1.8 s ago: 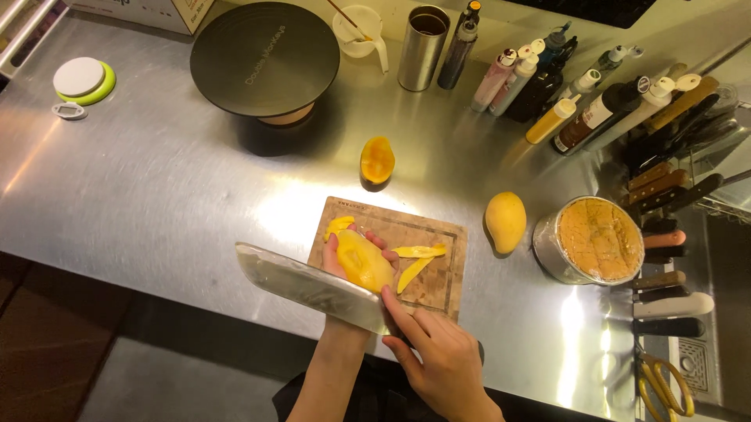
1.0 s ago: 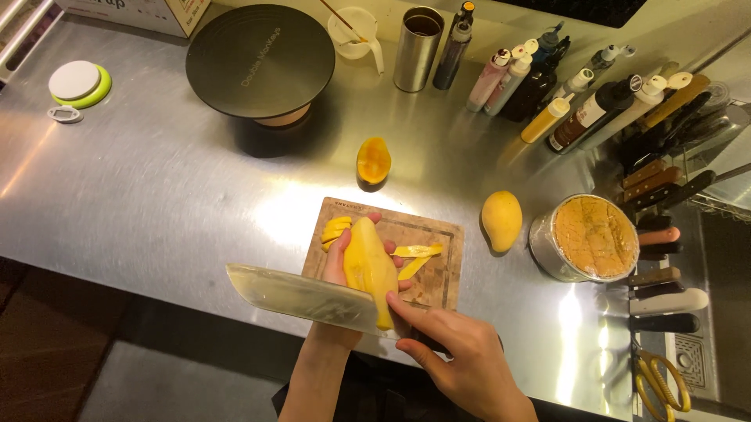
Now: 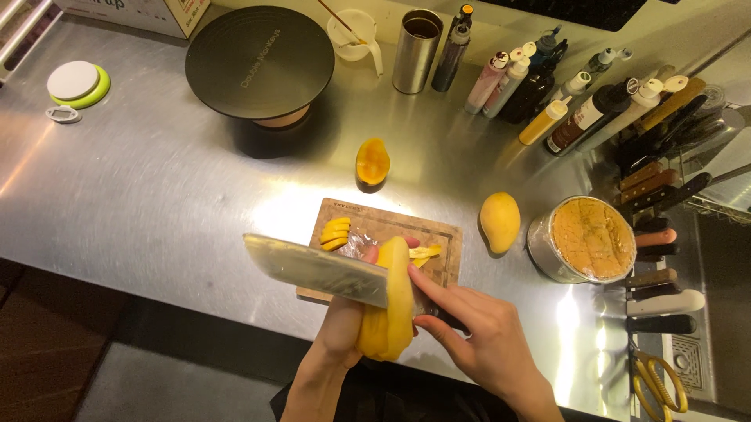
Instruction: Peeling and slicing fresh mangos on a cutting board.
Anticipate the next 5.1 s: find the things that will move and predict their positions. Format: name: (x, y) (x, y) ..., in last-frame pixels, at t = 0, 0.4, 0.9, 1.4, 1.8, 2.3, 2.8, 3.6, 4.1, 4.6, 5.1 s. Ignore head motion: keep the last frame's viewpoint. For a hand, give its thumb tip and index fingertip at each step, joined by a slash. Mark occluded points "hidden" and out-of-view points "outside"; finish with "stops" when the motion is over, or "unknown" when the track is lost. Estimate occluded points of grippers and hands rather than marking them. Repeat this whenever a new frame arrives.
large kitchen knife with black handle: (346, 279) (357, 263) (362, 255) (365, 270) (425, 226) (397, 245) (349, 289) (339, 277) (343, 268) (346, 261) (370, 263)
yellow mango half, flesh piece: (383, 307) (392, 319) (391, 319) (376, 322) (355, 280) (358, 258) (365, 254) (371, 264) (370, 281) (375, 297) (397, 312)
left hand: (365, 249)/(409, 244) (389, 267)/(424, 255) (388, 276)/(409, 287) (379, 280)/(397, 284) (343, 243)/(381, 247) (337, 234)/(358, 225) (345, 234)/(365, 225) (355, 227)/(386, 220) (358, 234)/(393, 226) (361, 238)/(413, 236) (402, 301)/(402, 265)
right hand: (416, 325)/(413, 268) (429, 311)/(425, 257) (428, 305)/(427, 277) (420, 310)/(422, 290) (448, 264)/(450, 257) (434, 288)/(446, 252) (385, 322)/(389, 276) (402, 321)/(403, 270) (406, 316)/(402, 268) (411, 313)/(411, 262) (429, 311)/(427, 276)

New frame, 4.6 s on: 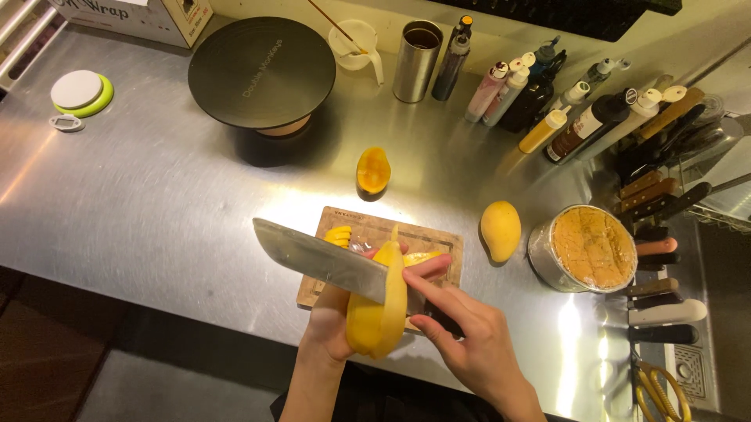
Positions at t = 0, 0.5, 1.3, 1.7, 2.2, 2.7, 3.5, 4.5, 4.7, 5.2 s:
large kitchen knife with black handle: (347, 271) (371, 273) (387, 286) (424, 298) (414, 292) (415, 294) (404, 287) (402, 287) (397, 292) (392, 281)
yellow mango half, flesh piece: (375, 307) (398, 321) (330, 283) (387, 272) stops
left hand: (362, 248)/(414, 246) (403, 311)/(403, 274) (351, 283)/(338, 258) (393, 283)/(391, 252) (393, 287)/(398, 260) (387, 286)/(394, 261) (386, 285)/(393, 260) (380, 288)/(382, 264) stops
right hand: (412, 323)/(411, 272) (430, 321)/(428, 286) (411, 319)/(408, 322) (434, 336)/(434, 338) (431, 334)/(436, 346) (428, 337)/(432, 350) (416, 328)/(422, 341) (411, 330)/(416, 341) (409, 336)/(415, 349) (403, 319)/(409, 332)

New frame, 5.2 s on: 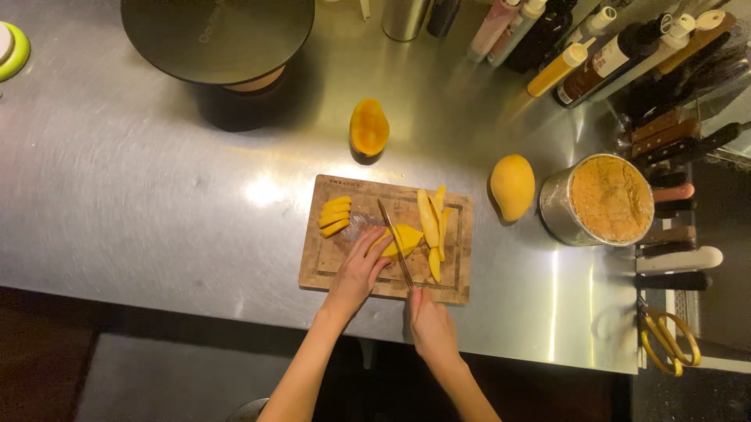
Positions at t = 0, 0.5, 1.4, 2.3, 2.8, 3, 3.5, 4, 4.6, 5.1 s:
large kitchen knife with black handle: (399, 252) (412, 267) (379, 257) (395, 285) (391, 271) (404, 269) (397, 264) (425, 269) (474, 343) (469, 282)
small piece of clear plastic wrap: (361, 223) hidden hidden hidden hidden hidden hidden hidden (372, 247) hidden
left hand: (389, 261)/(389, 236) (380, 254)/(365, 217) (371, 266)/(365, 236) (381, 265)/(376, 238) (382, 265)/(376, 237) (385, 262)/(377, 232) (386, 264)/(379, 232) (358, 247)/(368, 217) (362, 278)/(381, 259) (428, 226)/(417, 212)
right hand: (415, 292)/(421, 302) (427, 315)/(423, 324) (390, 302)/(397, 312) (407, 328)/(414, 339) (405, 311)/(412, 320) (415, 314)/(417, 322) (411, 307)/(418, 320) (432, 315)/(418, 327) (470, 389)/(438, 392) (467, 314)/(459, 319)

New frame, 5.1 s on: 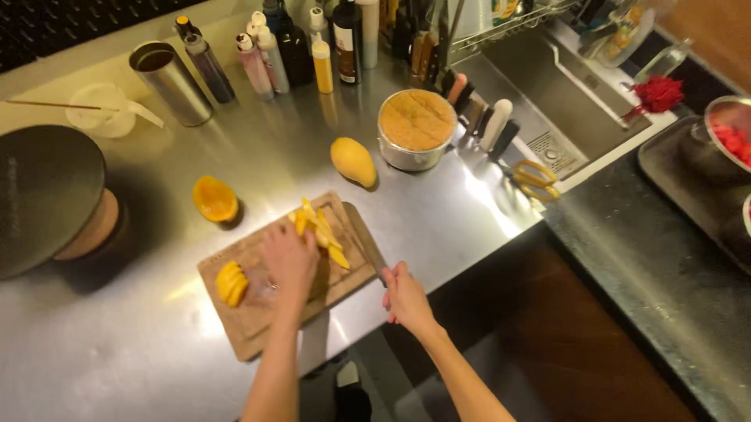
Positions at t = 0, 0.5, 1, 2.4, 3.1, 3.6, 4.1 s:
large kitchen knife with black handle: (371, 249) (340, 250) (355, 253) hidden (318, 252) hidden hidden
strips of mango peel: (319, 230) (305, 207) (336, 219) hidden hidden hidden hidden
stainless steel fridge door: hidden hidden hidden (353, 400) outside outside outside
left hand: (309, 233)/(293, 230) (324, 209)/(307, 194) (339, 221)/(332, 208) (527, 398)/(525, 414) (300, 395)/(297, 392) unknown
right hand: (385, 272)/(388, 282) (344, 271)/(344, 283) (357, 285)/(361, 296) outside (350, 274)/(341, 250) (330, 421)/outside (258, 379)/(255, 350)

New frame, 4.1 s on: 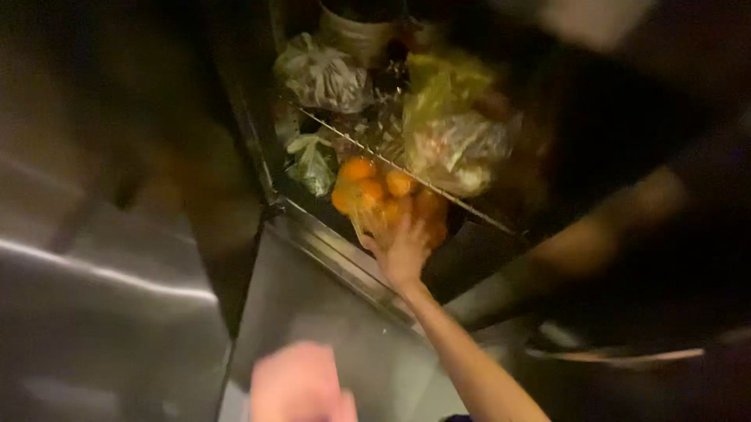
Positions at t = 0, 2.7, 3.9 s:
stainless steel fridge door: (111, 270) (197, 218) (197, 218)
large clear plastic bag of mixed produce: hidden (369, 233) (346, 247)
right hand: (372, 238)/(411, 211) (373, 216)/(374, 203) (391, 237)/(382, 226)

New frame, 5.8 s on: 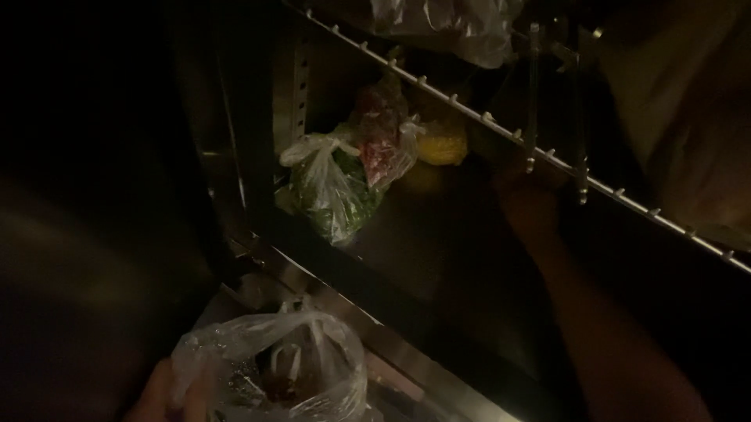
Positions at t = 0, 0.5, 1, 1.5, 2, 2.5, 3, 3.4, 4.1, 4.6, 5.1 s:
large clear plastic bag of mixed produce: hidden hidden (254, 400) outside stops
small knotted yellow plastic bag of fruit: (441, 141) (420, 148) (423, 189) (490, 354) outside outside outside outside outside outside outside
right hand: (479, 181)/(480, 172) (437, 179)/(442, 144) (431, 224)/(427, 223) (540, 421)/(536, 359) outside outside outside outside outside outside outside

